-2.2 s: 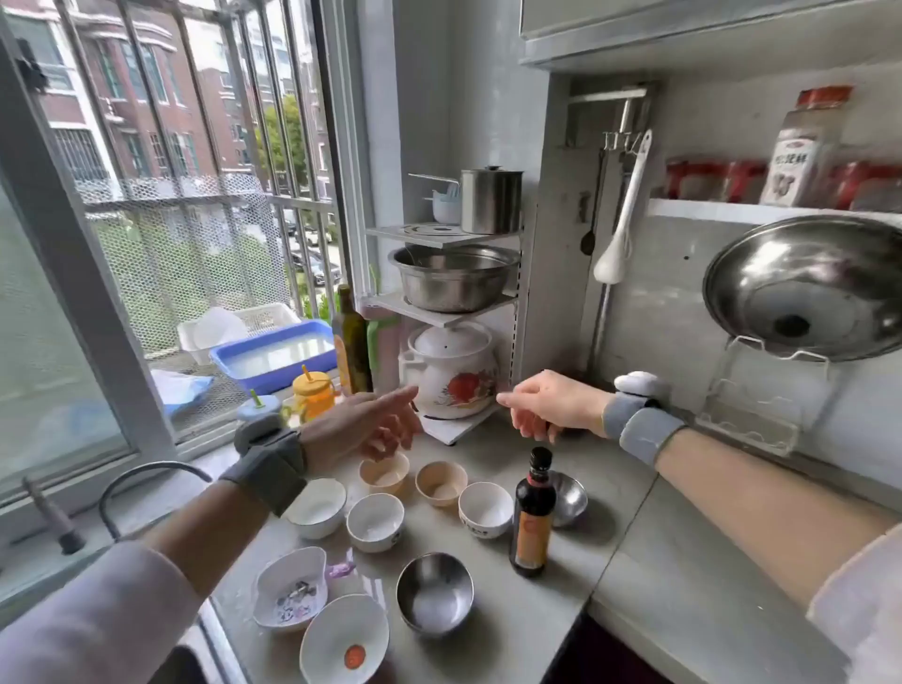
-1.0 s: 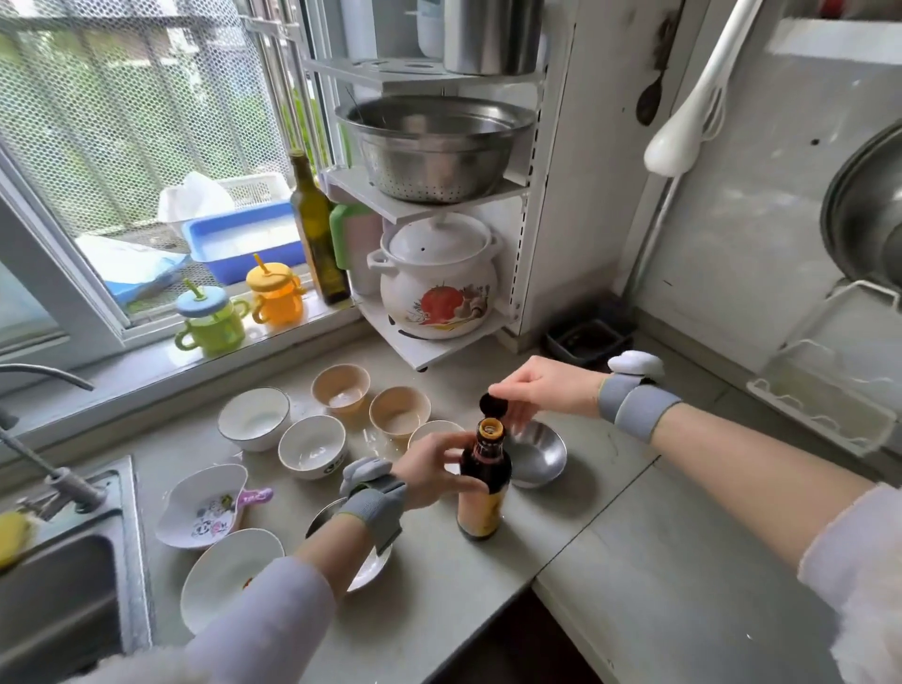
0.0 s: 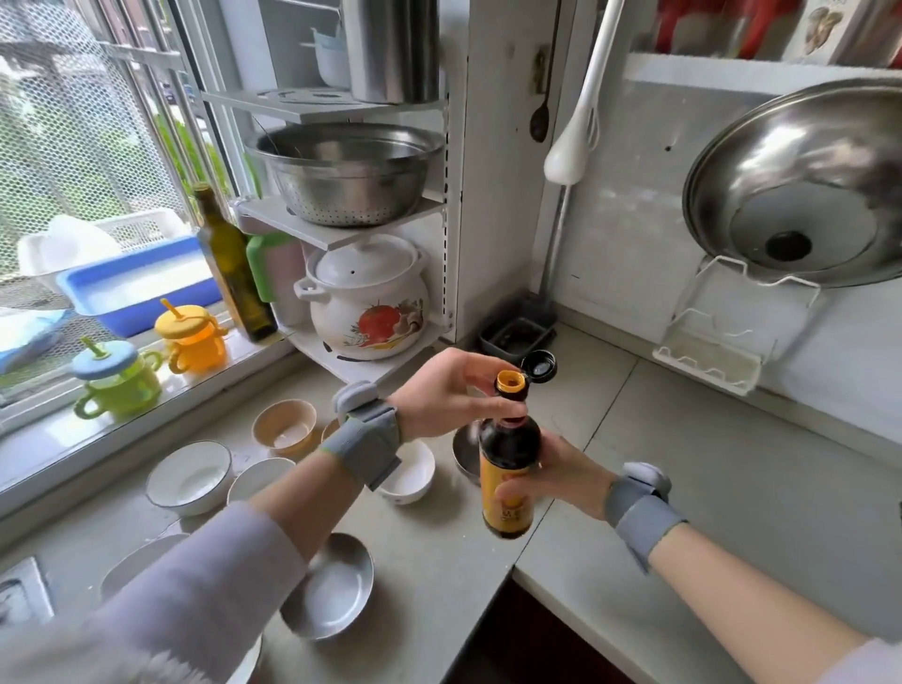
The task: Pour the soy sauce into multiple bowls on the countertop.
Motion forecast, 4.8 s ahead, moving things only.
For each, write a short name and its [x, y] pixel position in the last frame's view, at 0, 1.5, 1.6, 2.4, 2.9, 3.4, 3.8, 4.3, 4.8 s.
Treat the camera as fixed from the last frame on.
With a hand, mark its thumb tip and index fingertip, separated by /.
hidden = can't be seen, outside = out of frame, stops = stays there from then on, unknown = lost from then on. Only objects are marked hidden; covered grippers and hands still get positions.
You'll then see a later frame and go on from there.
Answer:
dark soy sauce bottle with orange label and flip cap: [509, 465] [581, 462] [578, 461] [585, 462] [588, 462] [588, 462] [563, 444] [503, 434] [501, 441]
left hand: [521, 410]/[525, 386] [447, 489]/[431, 499] [444, 490]/[433, 499] [444, 495]/[434, 500] [443, 494]/[438, 500] [443, 494]/[439, 501] [423, 484]/[423, 489] [359, 498]/[360, 504] [354, 506]/[352, 514]
right hand: [499, 493]/[488, 436] [555, 475]/[549, 444] [555, 475]/[548, 444] [562, 475]/[552, 443] [565, 478]/[556, 446] [563, 478]/[555, 448] [537, 460]/[528, 429] [478, 454]/[469, 425] [483, 463]/[472, 437]

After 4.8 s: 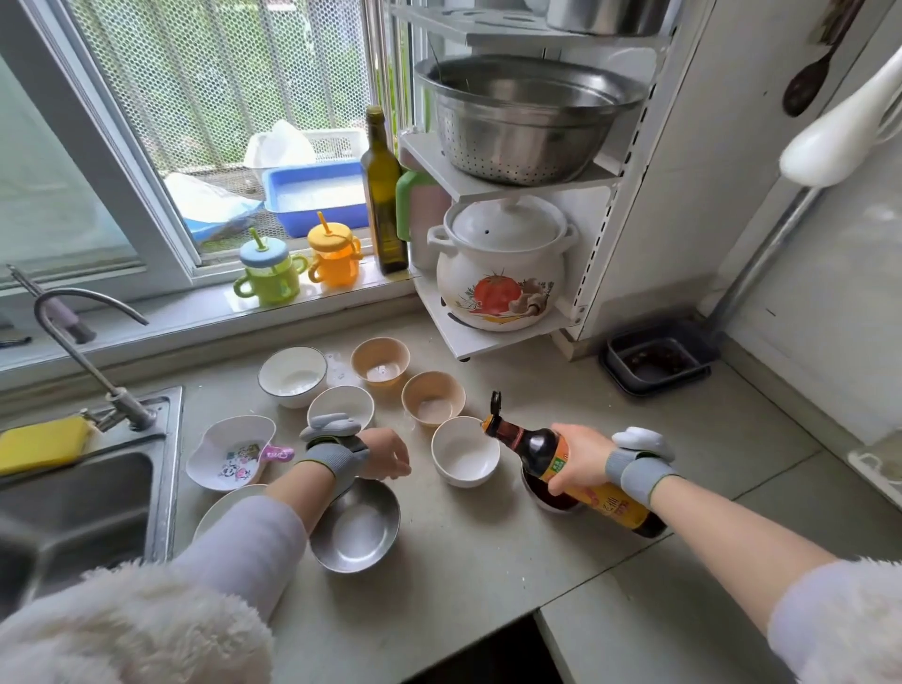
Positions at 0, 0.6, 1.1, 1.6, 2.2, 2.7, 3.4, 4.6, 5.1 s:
dark soy sauce bottle with orange label and flip cap: [578, 474] [578, 476] [581, 480] [582, 480] [584, 481] [566, 451] [533, 423] stops
left hand: [403, 466]/[400, 472] [399, 465]/[396, 471] [399, 464]/[396, 468] [399, 464]/[396, 466] [401, 465]/[398, 468] [390, 434]/[389, 439] [354, 437]/[353, 446] [344, 443]/[343, 447] [342, 446]/[341, 451]
right hand: [546, 488]/[548, 454] [545, 491]/[549, 453] [552, 495]/[553, 459] [550, 497]/[551, 458] [547, 492]/[551, 456] [523, 456]/[532, 419] [498, 433]/[507, 405] stops

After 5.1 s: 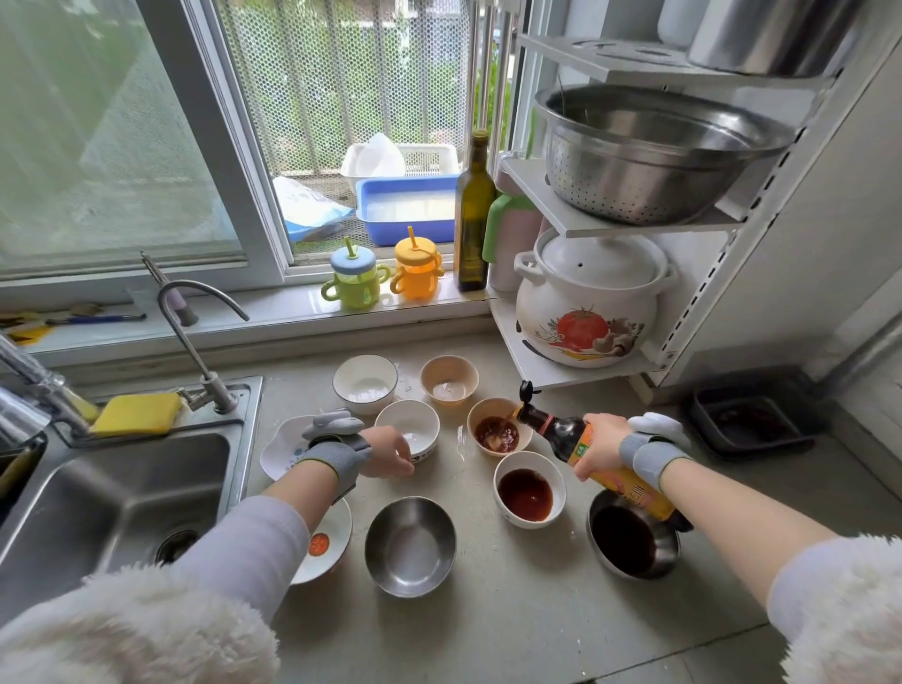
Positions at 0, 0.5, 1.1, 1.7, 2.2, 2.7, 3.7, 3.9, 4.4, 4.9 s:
dark soy sauce bottle with orange label and flip cap: [605, 467] [604, 466] [582, 412] [534, 405] [523, 414] [523, 416] [528, 415] [528, 415] [517, 396] [465, 394]
left hand: [407, 465]/[404, 468] [408, 467]/[404, 470] [403, 447]/[402, 456] [367, 437]/[359, 444] [350, 444]/[349, 448] [346, 448]/[343, 453] [351, 451]/[343, 458] [349, 452]/[343, 459] [356, 456]/[334, 466] [296, 455]/[293, 462]
right hand: [574, 478]/[582, 444] [571, 474]/[581, 443] [540, 413]/[548, 377] [486, 405]/[513, 374] [487, 417]/[507, 387] [487, 418]/[506, 393] [488, 425]/[512, 401] [489, 423]/[512, 395] [480, 393]/[497, 375] [423, 397]/[442, 367]

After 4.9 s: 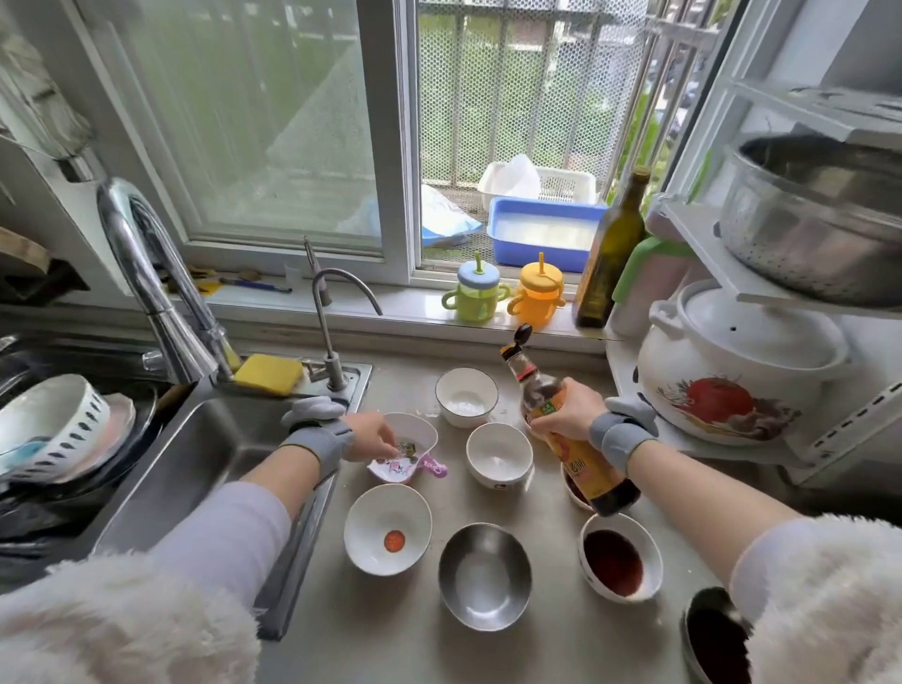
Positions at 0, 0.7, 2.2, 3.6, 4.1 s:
dark soy sauce bottle with orange label and flip cap: [571, 436] [531, 455] [545, 447] [493, 479] [499, 479]
left hand: [396, 450]/[390, 455] [349, 441]/[347, 448] [365, 441]/[363, 447] [341, 478]/[338, 482] [340, 483]/[335, 489]
right hand: [527, 428]/[550, 401] [490, 450]/[522, 425] [503, 446]/[534, 420] [458, 488]/[468, 449] [467, 488]/[472, 455]

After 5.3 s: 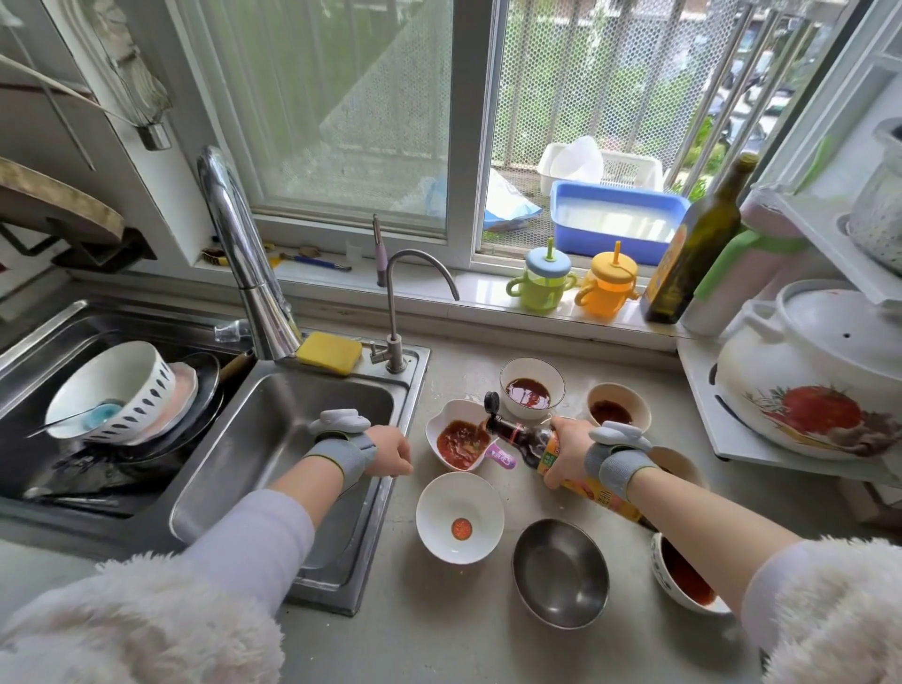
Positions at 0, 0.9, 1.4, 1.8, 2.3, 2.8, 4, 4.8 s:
dark soy sauce bottle with orange label and flip cap: [575, 474] [571, 459] [648, 477] [685, 523] [675, 535] [672, 535] [675, 535] [666, 505]
left hand: [412, 464]/[404, 465] [411, 460]/[402, 465] [468, 444]/[464, 448] [519, 463]/[484, 458] [506, 460]/[485, 462] [492, 457]/[485, 458] [494, 457]/[487, 455] [512, 461]/[483, 459]
right hand: [546, 479]/[550, 439] [531, 458]/[541, 420] [597, 462]/[620, 428] [640, 505]/[660, 475] [629, 526]/[648, 488] [630, 530]/[645, 491] [638, 525]/[652, 486] [616, 488]/[633, 457]

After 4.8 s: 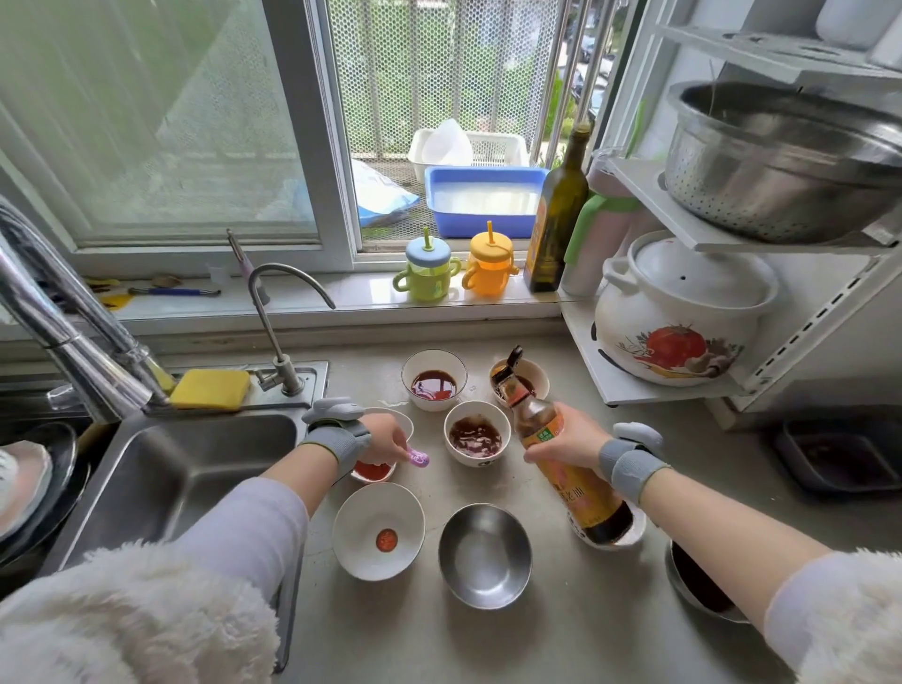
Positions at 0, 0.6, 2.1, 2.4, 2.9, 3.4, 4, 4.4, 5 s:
dark soy sauce bottle with orange label and flip cap: [567, 464] [554, 472] outside outside outside outside outside outside outside
left hand: [423, 459]/[396, 463] [391, 465]/[391, 462] [381, 554]/[381, 533] [383, 552]/[383, 533] [383, 550]/[384, 534] [382, 548]/[384, 533] [386, 547]/[387, 531] [389, 549]/[390, 532] [381, 554]/[379, 541]
right hand: [521, 460]/[533, 426] [507, 463]/[538, 428] outside/[553, 640] outside/[562, 645] outside/[571, 654] outside/[575, 649] outside/[579, 649] outside/[581, 644] outside/[566, 636]

